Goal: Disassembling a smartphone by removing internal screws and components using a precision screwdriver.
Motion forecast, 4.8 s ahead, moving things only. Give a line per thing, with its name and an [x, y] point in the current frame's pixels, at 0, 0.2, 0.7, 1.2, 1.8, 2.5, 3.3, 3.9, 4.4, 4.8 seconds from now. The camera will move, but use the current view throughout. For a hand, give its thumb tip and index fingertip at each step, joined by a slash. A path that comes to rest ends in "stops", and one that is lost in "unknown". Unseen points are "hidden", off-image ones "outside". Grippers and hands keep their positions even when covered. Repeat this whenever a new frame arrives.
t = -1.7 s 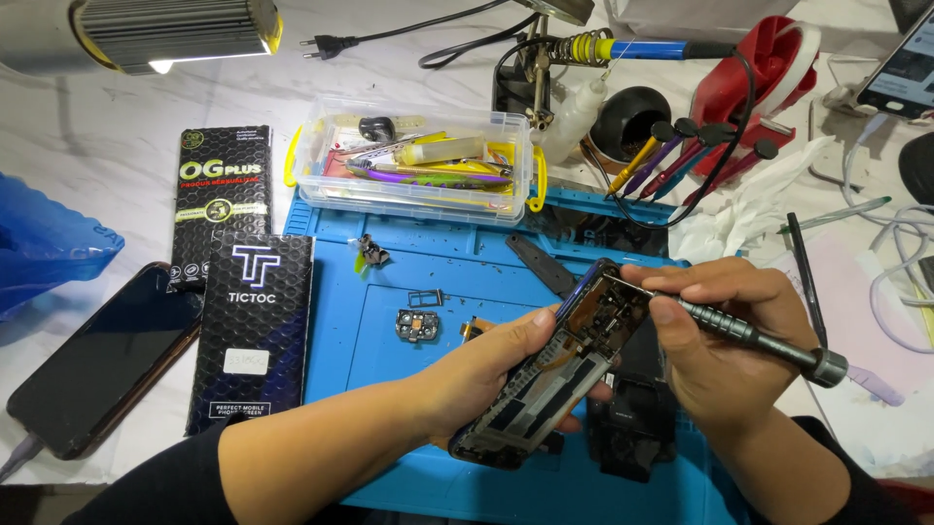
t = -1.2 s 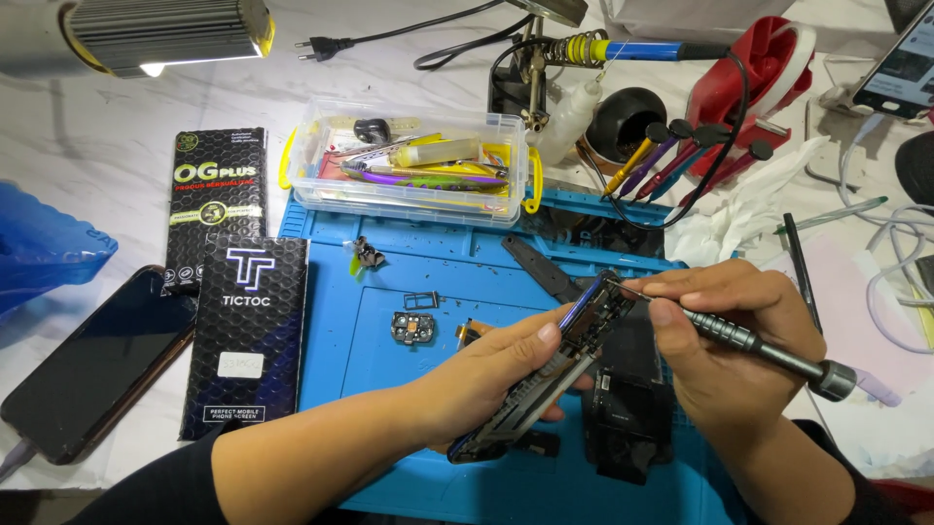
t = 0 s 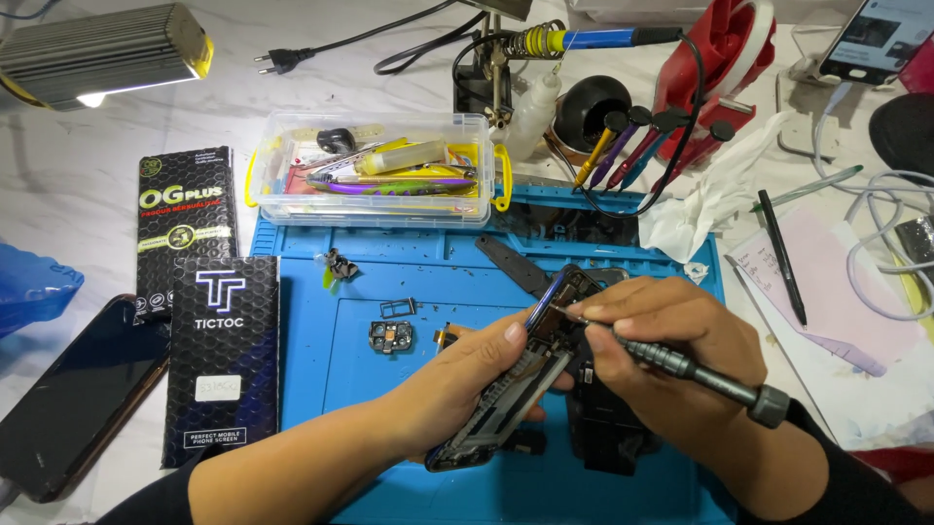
opened smartphone with exposed circuit board: [521, 370] [519, 370] [515, 368] [511, 365] [513, 366] [513, 361] [498, 350] [497, 328] [489, 322] [479, 312]
gray metal precision screwdriver: [683, 366] [681, 364] [656, 404] [645, 389] [636, 397] [595, 423] [557, 443] [540, 438] [529, 449] [515, 458]
left hand: [521, 324]/[572, 311] [520, 323]/[573, 307] [485, 309]/[574, 324] [487, 311]/[565, 292] [491, 317]/[560, 292] [485, 306]/[557, 291] [470, 296]/[551, 282] [462, 277]/[550, 319] [448, 272]/[536, 303] [429, 260]/[524, 291]
right hand: [589, 335]/[615, 331] [594, 331]/[626, 331] [586, 380]/[611, 372] [579, 366]/[599, 357] [569, 382]/[583, 366] [538, 407]/[550, 392] [503, 425]/[517, 411] [481, 427]/[491, 408] [471, 443]/[476, 422] [458, 457]/[461, 436]

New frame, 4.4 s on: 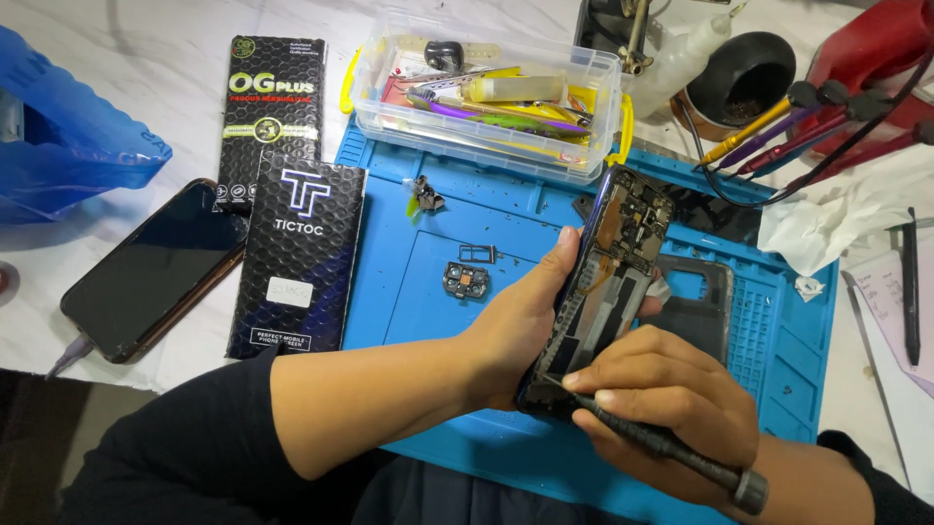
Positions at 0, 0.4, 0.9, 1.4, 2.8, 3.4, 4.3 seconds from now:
opened smartphone with exposed circuit board: [600, 292] [594, 279] [589, 268] [602, 276] [580, 243] [567, 232] [592, 269]
gray metal precision screwdriver: [657, 440] [641, 447] [652, 441] [668, 439] [646, 446] [689, 428] [634, 465]
left hand: [569, 228]/[656, 282] [554, 210]/[650, 266] [549, 197]/[651, 242] [561, 203]/[671, 247] [521, 171]/[652, 210] [504, 151]/[646, 191] [541, 194]/[666, 238]
right hand: [580, 417]/[598, 399] [566, 428]/[581, 409] [580, 419]/[596, 416] [597, 428]/[611, 416] [568, 427]/[584, 407] [604, 401]/[622, 397] [557, 442]/[575, 430]

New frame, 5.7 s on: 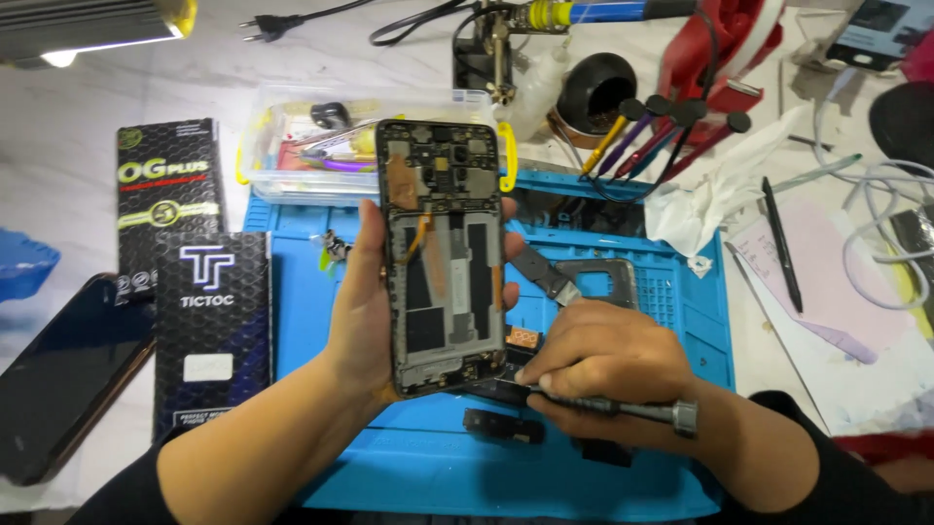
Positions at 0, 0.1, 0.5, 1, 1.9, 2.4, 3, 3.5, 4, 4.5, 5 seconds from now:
opened smartphone with exposed circuit board: [444, 258] [450, 262] [428, 253] [424, 249] [441, 268] [421, 252] [419, 256] [443, 271] [437, 270] [434, 266] [427, 261]
gray metal precision screwdriver: [598, 404] [580, 413] [633, 379] [615, 390] [567, 415] [616, 403] [611, 399] [554, 447] [569, 421] [563, 418] [573, 420]
left hand: [366, 202]/[504, 206] [375, 208]/[507, 211] [343, 200]/[484, 181] [334, 195]/[483, 179] [362, 210]/[503, 212] [329, 199]/[484, 187] [332, 194]/[485, 192] [365, 219]/[507, 226] [360, 218]/[499, 223] [359, 216]/[493, 217] [345, 215]/[483, 209]
right hand: [528, 396]/[546, 399] [513, 411]/[524, 405] [564, 375]/[571, 366] [546, 386]/[561, 379] [503, 419]/[513, 410] [548, 402]/[554, 391] [550, 403]/[551, 387] [485, 438]/[489, 427] [508, 422]/[509, 412] [499, 423]/[503, 410] [511, 419]/[511, 404]

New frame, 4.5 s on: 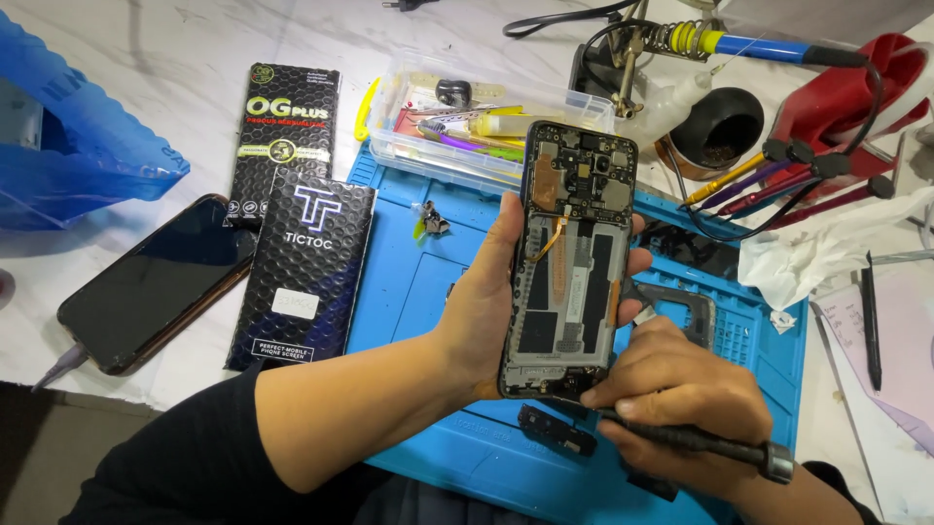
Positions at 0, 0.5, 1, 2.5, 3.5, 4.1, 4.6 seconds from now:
opened smartphone with exposed circuit board: [568, 261] [564, 254] [565, 250] [623, 311] [642, 346] [650, 344] [673, 404]
gray metal precision screwdriver: [684, 437] [688, 442] [706, 454] [747, 446] [836, 421] [860, 401] outside
left hand: [509, 196]/[638, 226] [498, 193]/[631, 217] [495, 191]/[637, 207] [574, 226]/[694, 271] [612, 265]/[708, 326] [628, 281]/[708, 319] [663, 340]/[737, 381]
right hand: [608, 427]/[621, 416] [614, 426]/[624, 411] [618, 422]/[638, 418] [691, 386]/[720, 392] [774, 338]/[820, 362] [821, 320]/[848, 336] outside

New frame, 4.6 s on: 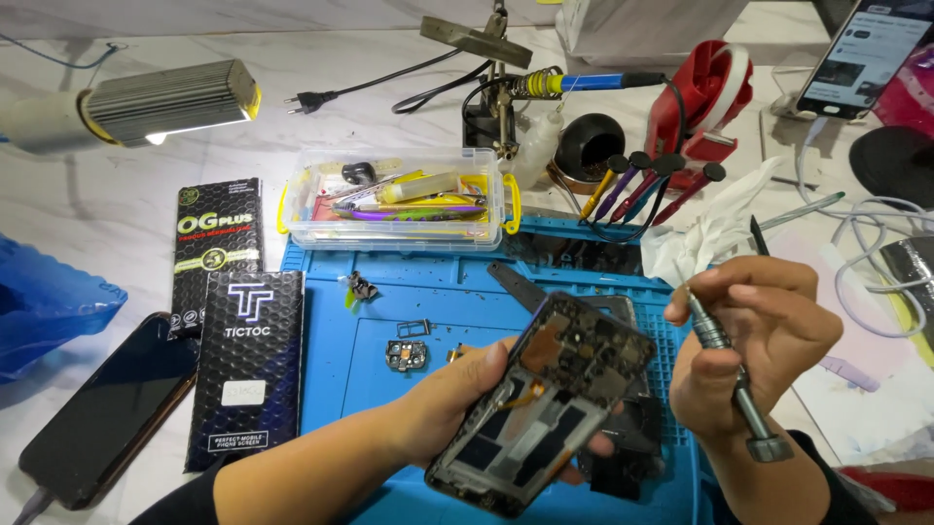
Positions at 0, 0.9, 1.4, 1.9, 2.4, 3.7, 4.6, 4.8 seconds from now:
gray metal precision screwdriver: [725, 365] [681, 389] [664, 397] [691, 391] [696, 392] [723, 399] stops
left hand: [501, 352]/[608, 370] [533, 376]/[598, 360] [541, 411]/[574, 354] [539, 400]/[572, 351] [540, 393]/[582, 352] [537, 397]/[589, 365] stops
right hand: [724, 355]/[746, 293] [627, 353]/[660, 345] [601, 372]/[629, 359] [633, 352]/[659, 349] [638, 351]/[658, 349] [663, 369]/[686, 358] [656, 370]/[680, 364] [658, 370]/[680, 364]

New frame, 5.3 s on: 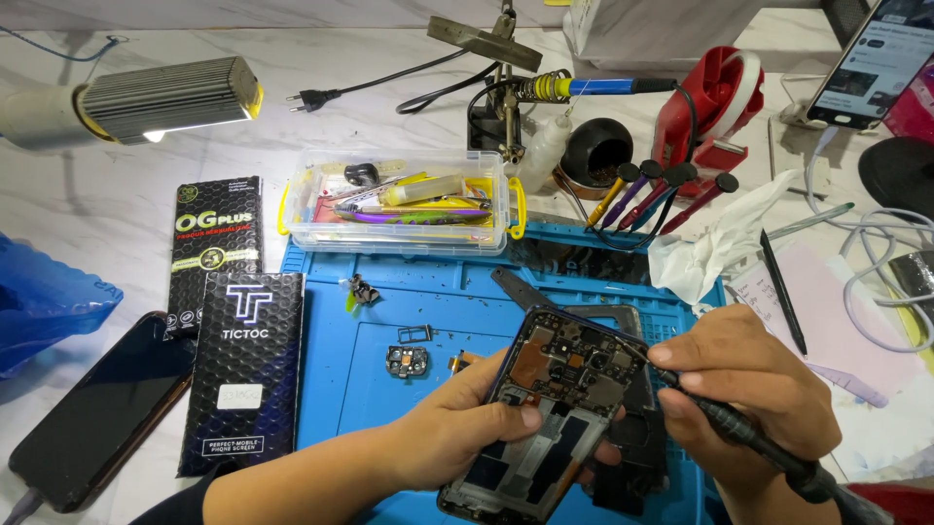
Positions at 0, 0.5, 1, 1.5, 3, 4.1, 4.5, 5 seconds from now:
gray metal precision screwdriver: [730, 420] [729, 419] [731, 418] [729, 417] [728, 429] [756, 423] [705, 390] [659, 411]
left hand: [542, 412]/[594, 374] [539, 413]/[595, 378] [536, 413]/[568, 378] [536, 409]/[574, 368] [539, 410]/[573, 378] [548, 412]/[587, 379] [556, 404]/[595, 367] [558, 407]/[589, 394]
right hand: [667, 389]/[690, 383] [663, 385]/[690, 383] [658, 393]/[684, 378] [662, 383]/[687, 372] [665, 384]/[687, 384] [699, 374]/[722, 378] [659, 345]/[651, 336] [619, 350]/[621, 338]

